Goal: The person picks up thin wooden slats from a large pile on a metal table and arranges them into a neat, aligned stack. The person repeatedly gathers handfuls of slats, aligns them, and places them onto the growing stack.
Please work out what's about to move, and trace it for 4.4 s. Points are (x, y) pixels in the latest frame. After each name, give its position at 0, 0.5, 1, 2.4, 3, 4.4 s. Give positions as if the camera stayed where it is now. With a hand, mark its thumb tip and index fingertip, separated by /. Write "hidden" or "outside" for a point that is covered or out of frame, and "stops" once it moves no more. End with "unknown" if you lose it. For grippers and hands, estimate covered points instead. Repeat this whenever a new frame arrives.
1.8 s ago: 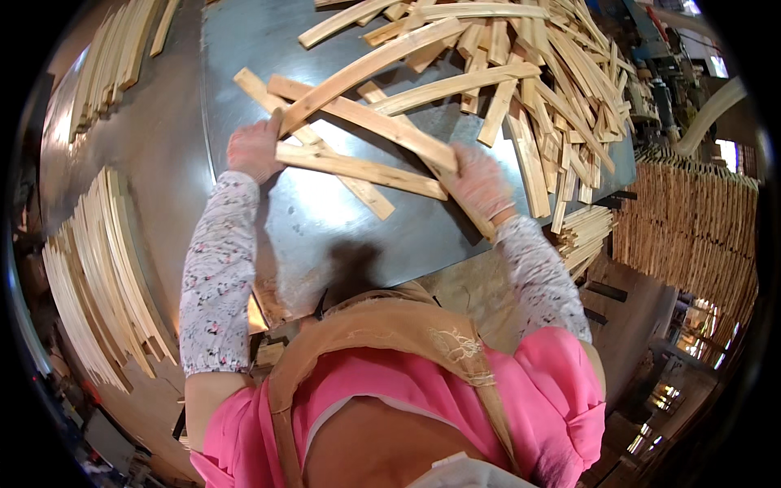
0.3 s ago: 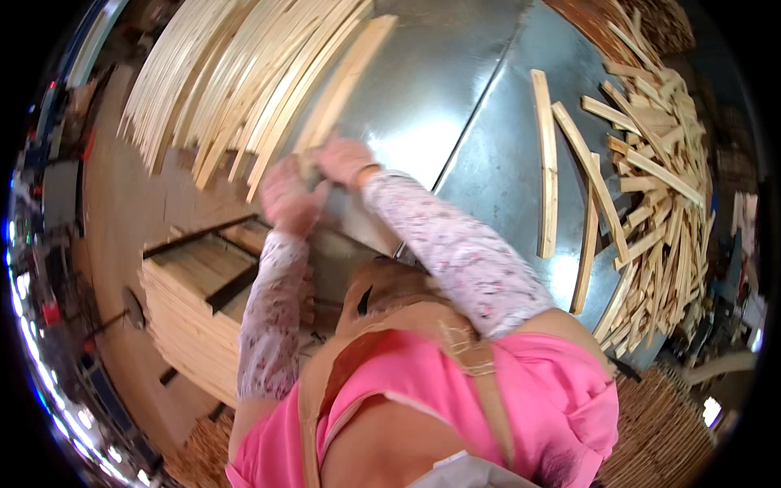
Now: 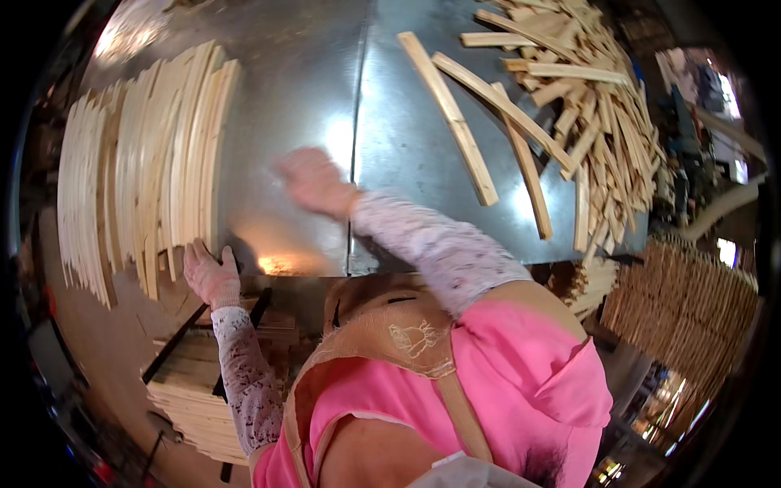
pair of wooden slats: (217, 152) (216, 169) hidden hidden hidden hidden
pale wooden slat: (450, 116) (365, 158) hidden hidden hidden hidden
curved wooden slat: (505, 110) (505, 110) (502, 135) hidden hidden hidden
wooden slat: (525, 161) (525, 161) (525, 161) (507, 163) (516, 162) (467, 84)
left hand: (227, 250)/(197, 237) (359, 179)/(355, 182) (290, 164)/(247, 134) (501, 184)/(482, 168) (502, 204)/(488, 181) (477, 134)/(453, 122)
right hand: (297, 177)/(295, 166) (414, 179)/(412, 174) (512, 138)/(508, 147) (592, 254)/(587, 257) (621, 211)/(626, 203) (538, 57)/(546, 48)

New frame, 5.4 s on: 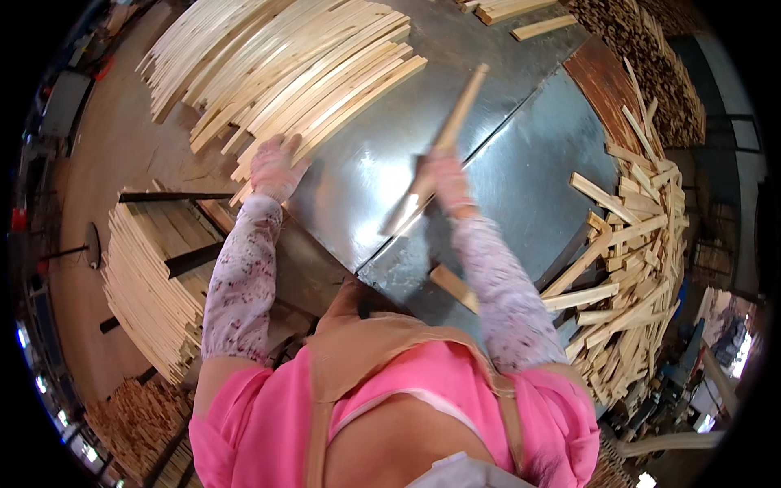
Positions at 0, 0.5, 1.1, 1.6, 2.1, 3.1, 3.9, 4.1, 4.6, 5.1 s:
pair of wooden slats: hidden hidden (573, 284) (527, 269) (445, 183) (354, 125) (361, 140) (361, 140) hidden hidden
wooden slat: hidden hidden (595, 314) (595, 314) (595, 314) (421, 175) (444, 146) (435, 147) (410, 138) (369, 141)
wooden slat: hidden hidden (614, 318) (585, 303) (511, 210) (424, 149) (431, 120) (422, 127) (402, 129) (364, 132)
reddish wooden slat: hidden hidden hidden hidden (525, 266) (525, 266) (525, 266) (525, 266) (411, 146) (376, 146)
wooden slat: hidden hidden hidden hidden hidden (425, 205) (644, 168) (654, 145) stops
left hand: (305, 161)/(293, 138) (366, 200)/(363, 174) (496, 294)/(509, 267) (491, 285)/(489, 282) (433, 198)/(423, 174) (326, 173)/(329, 133) (379, 210)/(372, 171) (373, 213)/(374, 177) (344, 205)/(339, 173) (416, 216)/(419, 183)
right hand: (431, 169)/(428, 169) (475, 241)/(481, 234) (588, 325)/(584, 332) (530, 290)/(524, 288) (455, 297)/(480, 288) (411, 210)/(447, 202) (621, 204)/(626, 210) (580, 237)/(586, 245) (394, 177)/(397, 172) (568, 234)/(570, 228)

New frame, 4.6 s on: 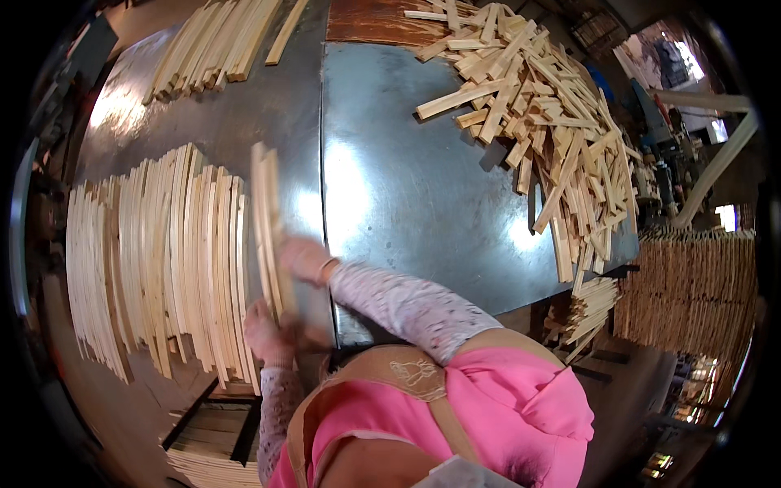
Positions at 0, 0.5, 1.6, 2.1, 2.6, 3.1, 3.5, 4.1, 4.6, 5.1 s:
wooden slat: (269, 232) (248, 264) hidden hidden hidden hidden hidden hidden hidden hidden
wooden slat: (260, 229) (239, 262) hidden hidden hidden hidden hidden hidden hidden hidden
reddish wooden slat: (278, 232) (256, 261) hidden hidden hidden hidden hidden hidden hidden hidden
bunch of wooden slats: hidden hidden (488, 86) (490, 89) (496, 98) (509, 134) (518, 123) (494, 131) (436, 154) (389, 186)
left hand: (284, 314)/(259, 298) (334, 271)/(310, 248) (468, 65)/(446, 46) (476, 77)/(447, 60) (477, 91)/(455, 76) (501, 176)/(486, 163) (467, 120)/(452, 107) (478, 95)/(469, 85) (428, 159)/(424, 152) (442, 68)/(430, 47)
right hand: (292, 261)/(292, 254) (452, 157)/(451, 150) (500, 74)/(507, 64) (499, 88)/(504, 88) (496, 103)/(502, 93) (528, 189)/(521, 156) (529, 92)/(528, 84) (509, 61)/(515, 58) (455, 113)/(451, 90) (495, 51)/(507, 50)

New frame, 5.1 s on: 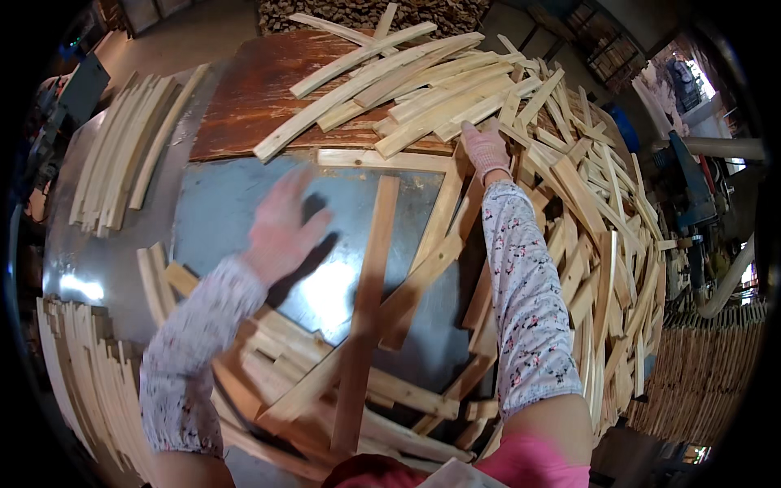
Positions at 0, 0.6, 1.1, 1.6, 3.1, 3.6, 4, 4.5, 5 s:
handful of wooden slats: (445, 107) (424, 108) (212, 399) (271, 427) hidden hidden hidden hidden hidden
long curved wooden slat: (354, 88) (354, 88) (354, 88) (331, 88) (346, 125) (320, 159) (279, 169) (225, 333) outside
yellowish wooden slat: hidden hidden hidden hidden hidden (468, 117) (458, 139) (310, 306) outside
left hand: (325, 215)/(306, 169) (388, 146)/(376, 121) (184, 379)/(198, 368) (286, 153)/(281, 113) (302, 182)/(310, 153) (293, 207)/(296, 174) (261, 226)/(261, 191) (286, 389)/(260, 334) outside/(196, 479)
right hand: (461, 125)/(486, 117) (425, 119)/(451, 111) (340, 411)/(303, 367) (335, 120)/(360, 104) (382, 128)/(403, 126) (461, 144)/(450, 142) (460, 181)/(444, 176) (344, 406)/(353, 358) outside

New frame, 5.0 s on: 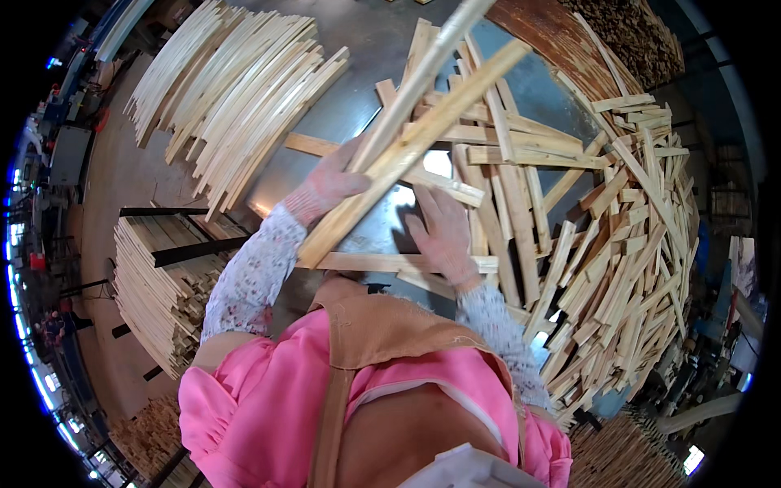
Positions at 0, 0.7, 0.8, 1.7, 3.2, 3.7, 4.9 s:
long curved wooden slat: (403, 104) (317, 143) (294, 137) (280, 143) hidden hidden hidden
yellowish wooden slat: (409, 149) (328, 157) (302, 148) (288, 148) hidden hidden hidden
pale wooden slat: (397, 262) (397, 262) (397, 262) (406, 268) (296, 139) hidden hidden
handful of knotted wooden slats: hidden hidden hidden hidden hidden (397, 70) (392, 122)
left hand: (369, 181)/(375, 133) (309, 188)/(305, 185) (290, 184)/(285, 162) (360, 281)/(356, 265) (281, 184)/(268, 156) (347, 87)/(361, 85) (364, 166)/(380, 170)
right hand: (413, 217)/(421, 187) (313, 171)/(342, 168) (287, 167)/(319, 159) (448, 292)/(461, 268) (361, 54)/(374, 58) (323, 149)/(335, 135) (544, 145)/(551, 163)

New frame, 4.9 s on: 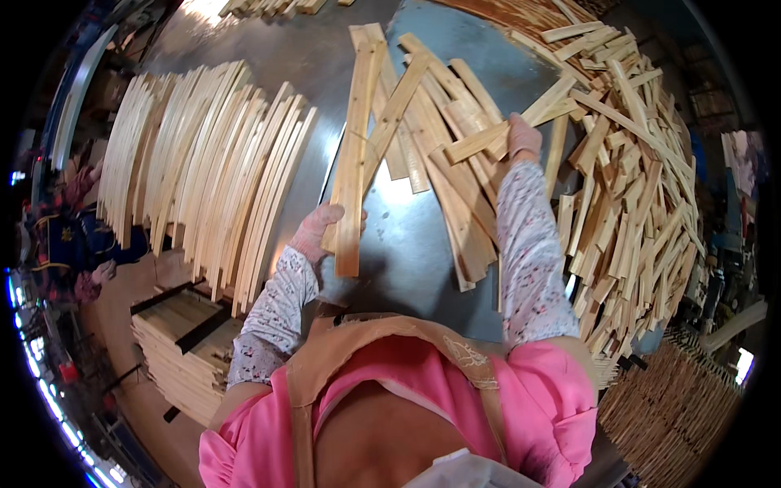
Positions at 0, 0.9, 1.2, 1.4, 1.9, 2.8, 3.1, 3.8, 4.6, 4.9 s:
handful of knotted wooden slats: (355, 152) (303, 195) (310, 190) (320, 201) (312, 193) (291, 194) hidden hidden hidden hidden
wooden slat: hidden hidden hidden hidden (401, 176) (306, 191) (289, 202) hidden hidden hidden
wooden slat: hidden hidden hidden hidden hidden (362, 158) (308, 190) (334, 202) hidden hidden
yellowish wooden slat: hidden hidden hidden hidden hidden hidden hidden (255, 159) (197, 185) (223, 207)
flat wooden slat: hidden hidden hidden hidden hidden hidden hidden hidden (216, 193) (246, 205)
left hand: (342, 211)/(360, 204) (280, 283)/(294, 260) (273, 274)/(294, 255) (291, 255)/(308, 253) (299, 278)/(288, 275) (298, 268)/(277, 241) (302, 271)/(286, 240) (252, 223)/(244, 213) (207, 220)/(213, 208) (222, 210)/(236, 206)
right hand: (516, 117)/(529, 130) (316, 229)/(335, 212) (315, 201)/(314, 201) (314, 189)/(322, 188) (398, 177)/(415, 167) (359, 197)/(375, 181) (315, 181)/(325, 165) (333, 217)/(338, 197) (231, 225)/(242, 213) (243, 220)/(252, 210)

